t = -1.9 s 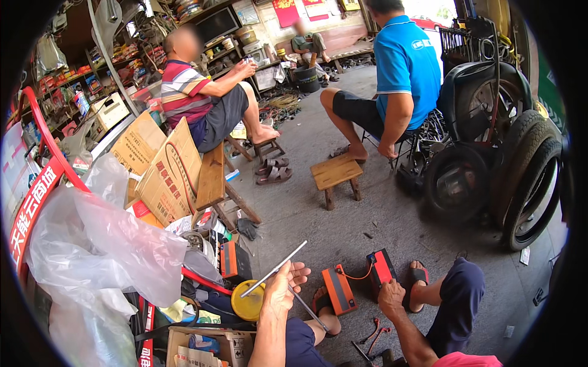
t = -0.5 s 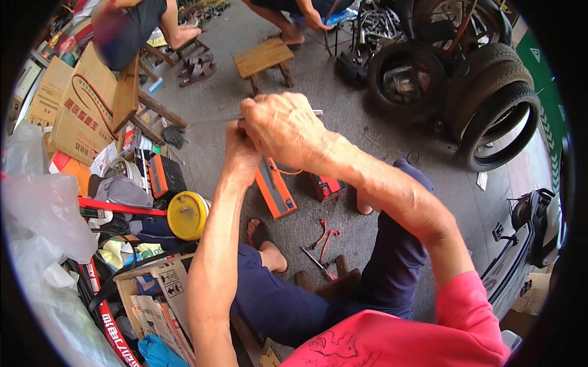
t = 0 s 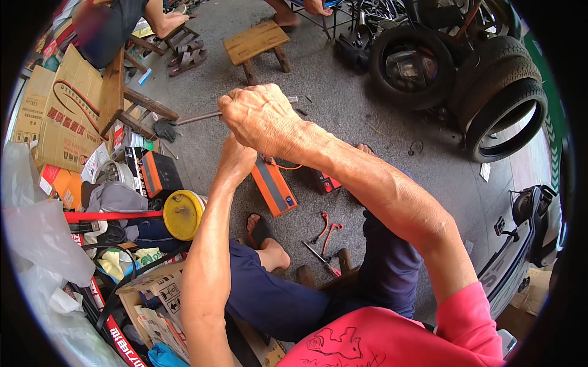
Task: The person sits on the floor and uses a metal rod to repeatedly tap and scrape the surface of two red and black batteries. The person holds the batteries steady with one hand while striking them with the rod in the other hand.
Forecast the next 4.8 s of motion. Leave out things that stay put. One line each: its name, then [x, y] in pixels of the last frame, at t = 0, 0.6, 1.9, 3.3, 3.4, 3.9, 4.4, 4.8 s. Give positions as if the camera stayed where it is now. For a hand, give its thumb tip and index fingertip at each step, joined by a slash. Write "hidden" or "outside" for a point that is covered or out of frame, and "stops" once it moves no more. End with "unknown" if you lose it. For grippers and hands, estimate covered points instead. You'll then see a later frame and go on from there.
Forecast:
metal T-handle socket wrench: [234, 111] [244, 110] hidden [230, 108] [229, 110] [224, 117] [220, 122] [234, 124]
left hand: [258, 133]/[256, 133] [261, 130]/[260, 128] [255, 116]/[256, 109] [264, 126]/[242, 105] [264, 127]/[246, 111] [256, 137]/[242, 121] [249, 131]/[247, 120] [261, 145]/[258, 141]
right hand: [237, 123]/[236, 115] [245, 120]/[246, 112] [233, 103]/[237, 93] [230, 126]/[228, 124] [235, 129]/[233, 129] [220, 130]/[216, 125] [216, 131]/[227, 130] [219, 122]/[236, 127]

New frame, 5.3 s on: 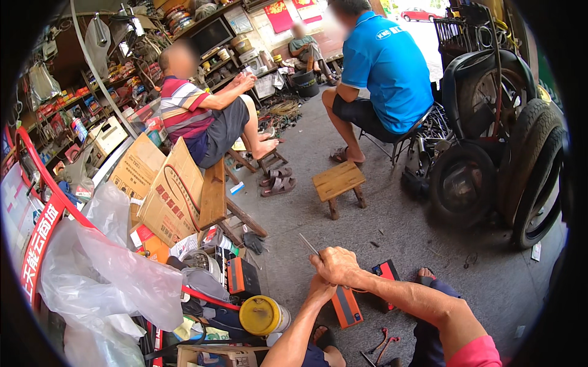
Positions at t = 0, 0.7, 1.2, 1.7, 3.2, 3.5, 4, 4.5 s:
metal T-handle socket wrench: [320, 256] [318, 256] [315, 261] [317, 257] [373, 238] [371, 240] [368, 243] hidden
left hand: [338, 273]/[335, 269] [338, 274]/[334, 271] [340, 279]/[333, 267] [336, 271]/[332, 265] [380, 254]/[376, 263] [379, 255]/[373, 267] [377, 258]/[373, 266] [373, 246]/[366, 234]
right hand: [311, 258]/[322, 264] [312, 258]/[322, 263] [309, 263]/[319, 267] [311, 261]/[321, 262] [372, 246]/[378, 245] [371, 247]/[376, 245] [372, 250]/[374, 249] [367, 240]/[368, 236]

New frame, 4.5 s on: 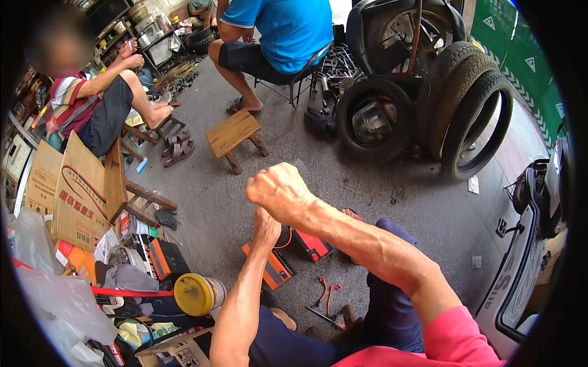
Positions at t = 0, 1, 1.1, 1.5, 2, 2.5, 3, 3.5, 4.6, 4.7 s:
metal T-handle socket wrench: hidden hidden [258, 186] [275, 190] [274, 189] [269, 190] [258, 199] [255, 192] [264, 200] [264, 200]
left hand: [277, 197]/[267, 184] [280, 199]/[274, 183] [280, 196]/[276, 183] [281, 198]/[282, 199] [280, 200]/[278, 194] [280, 201]/[277, 190] [304, 248]/[292, 228] [316, 253]/[297, 234] [311, 244]/[302, 228] [312, 243]/[302, 226]
right hand: [259, 193]/[259, 188] [269, 205]/[267, 203] [272, 205]/[270, 203] [273, 181]/[272, 182] [282, 198]/[280, 195] [276, 196]/[275, 195] [265, 204]/[266, 202] [256, 204]/[259, 200] [261, 208]/[262, 206] [261, 208]/[261, 206]

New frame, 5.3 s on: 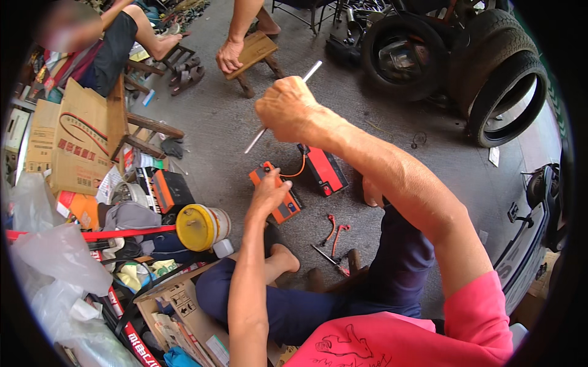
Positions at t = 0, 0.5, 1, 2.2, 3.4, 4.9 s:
metal T-handle socket wrench: [283, 107] [285, 109] [269, 183] [250, 195] [259, 207] hidden
left hand: [288, 183]/[276, 169] [226, 222]/[218, 212] [280, 204]/[278, 187] [293, 209]/[278, 188] [285, 208]/[272, 198] [293, 170]/[278, 162]
right hand: [280, 122]/[278, 120] [285, 124]/[285, 125] [281, 196]/[273, 187] [257, 207]/[256, 204] [261, 222]/[252, 211] [263, 226]/[252, 208]

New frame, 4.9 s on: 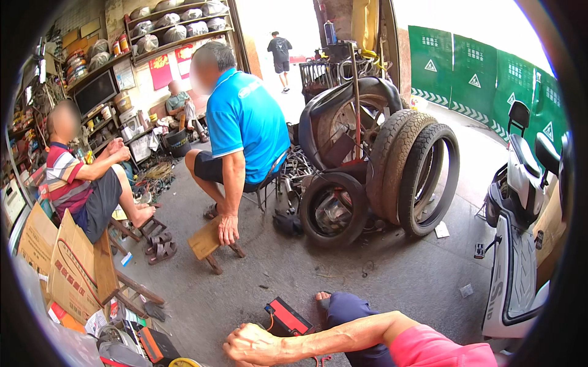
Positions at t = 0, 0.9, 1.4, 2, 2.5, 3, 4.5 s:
metal T-handle socket wrench: hidden [225, 355] [234, 356] [227, 356] [224, 344] [250, 325] [264, 328]
left hand: [261, 324]/[249, 321] [251, 352]/[233, 347] [254, 354]/[237, 351] [256, 359]/[242, 351] [265, 345]/[260, 339] [281, 335]/[273, 326] [291, 333]/[279, 322]
right hand: [246, 359]/[236, 348] [235, 350]/[235, 348] [231, 347]/[231, 347] [243, 358]/[242, 356] [238, 340]/[232, 336] [267, 322]/[259, 316] [274, 327]/[273, 323]

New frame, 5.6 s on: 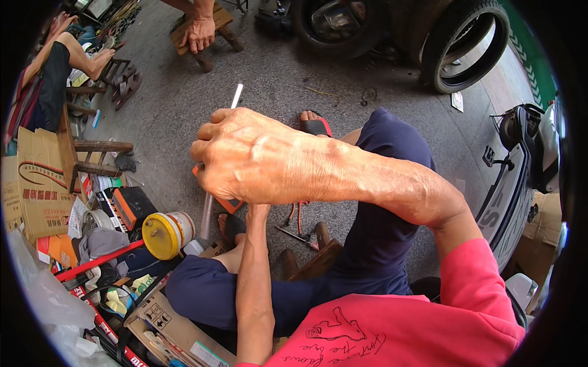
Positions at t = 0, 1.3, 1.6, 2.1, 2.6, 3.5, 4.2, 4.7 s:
metal T-handle socket wrench: [216, 162] [225, 157] [233, 152] [235, 164] [241, 166] [236, 157] [254, 152] hidden
left hand: [277, 166]/[259, 146] [256, 163]/[243, 155] [254, 160]/[247, 147] [253, 167]/[251, 163] [255, 167]/[248, 156] [245, 205]/[231, 187] unknown
right hand: [230, 183]/[227, 176] [229, 185]/[219, 172] [250, 174]/[240, 162] [241, 171]/[232, 162] [231, 169]/[227, 159] [236, 185]/[239, 174] [255, 167]/[262, 158] unknown

